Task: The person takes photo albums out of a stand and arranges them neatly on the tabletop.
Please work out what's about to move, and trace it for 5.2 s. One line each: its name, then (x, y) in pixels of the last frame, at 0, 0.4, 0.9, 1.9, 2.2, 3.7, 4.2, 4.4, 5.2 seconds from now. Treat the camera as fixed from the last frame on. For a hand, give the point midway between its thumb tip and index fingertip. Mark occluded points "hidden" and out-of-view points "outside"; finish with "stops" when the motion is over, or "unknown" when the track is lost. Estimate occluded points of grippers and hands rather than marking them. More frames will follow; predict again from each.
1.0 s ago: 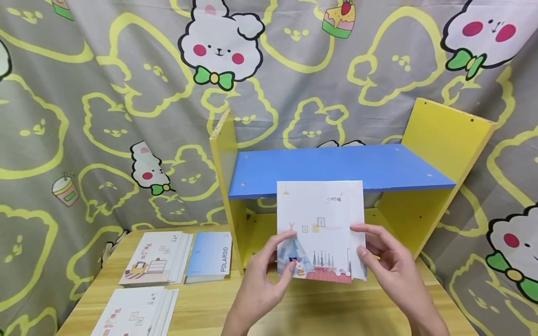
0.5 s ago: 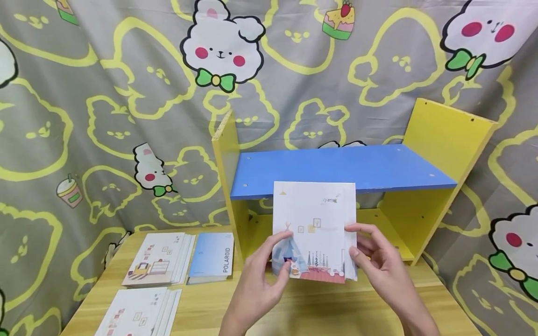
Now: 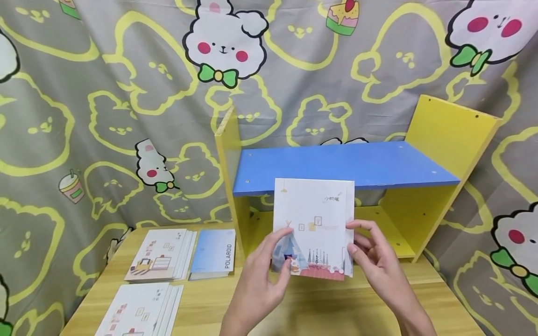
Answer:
white photo album with blue tent illustration: (314, 229) (311, 232) (300, 235) (293, 236) (291, 237) (264, 250) (260, 252) (256, 255) (237, 271)
left hand: (293, 248) (294, 252) (283, 257) (270, 256) (266, 257) (234, 269) (233, 270) (229, 274) (211, 292)
right hand: (350, 236) (350, 237) (339, 240) (329, 241) (327, 243) (300, 255) (295, 258) (290, 260) (268, 274)

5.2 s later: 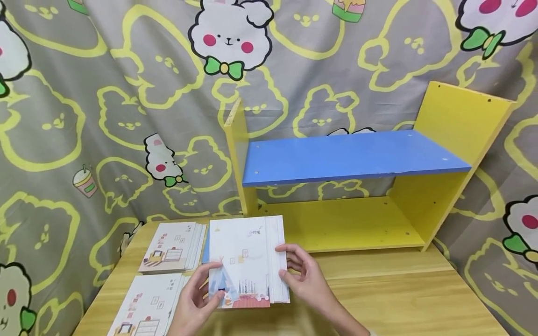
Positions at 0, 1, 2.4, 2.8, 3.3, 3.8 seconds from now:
white photo album with blue tent illustration: (248, 261) (229, 278) (218, 298) (218, 301) (218, 305) (217, 307)
left hand: (223, 281) (201, 288) (191, 309) (192, 312) (193, 315) (193, 318)
right hand: (278, 264) (256, 278) (246, 301) (245, 304) (244, 308) (244, 311)

